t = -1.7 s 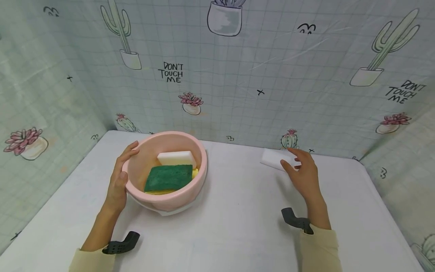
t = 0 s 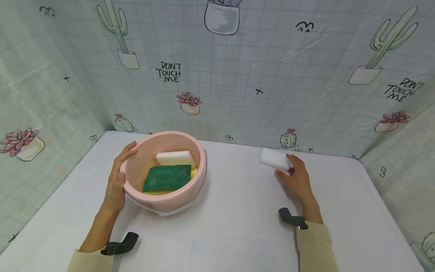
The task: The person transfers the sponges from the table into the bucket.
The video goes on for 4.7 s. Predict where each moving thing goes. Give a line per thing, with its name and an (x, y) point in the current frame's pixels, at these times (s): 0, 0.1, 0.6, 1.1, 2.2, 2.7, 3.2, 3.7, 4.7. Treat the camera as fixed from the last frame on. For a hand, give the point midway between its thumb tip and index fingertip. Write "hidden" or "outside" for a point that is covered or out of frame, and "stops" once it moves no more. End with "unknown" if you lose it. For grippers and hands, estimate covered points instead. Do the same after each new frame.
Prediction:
white rectangular sponge: (276, 159) (276, 159) (274, 159) (275, 159) (260, 147) (234, 143) (193, 145) (171, 153) (155, 172)
right hand: (282, 164) (282, 164) (283, 164) (284, 165) (267, 155) (244, 153) (207, 154) (185, 158) (165, 172)

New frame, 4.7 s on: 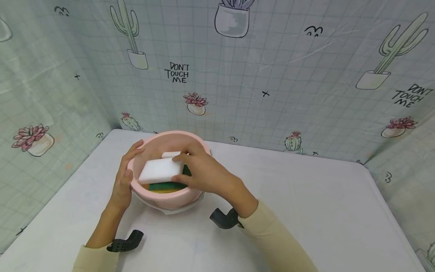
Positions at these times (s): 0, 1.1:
right hand: (172, 171) (204, 158)

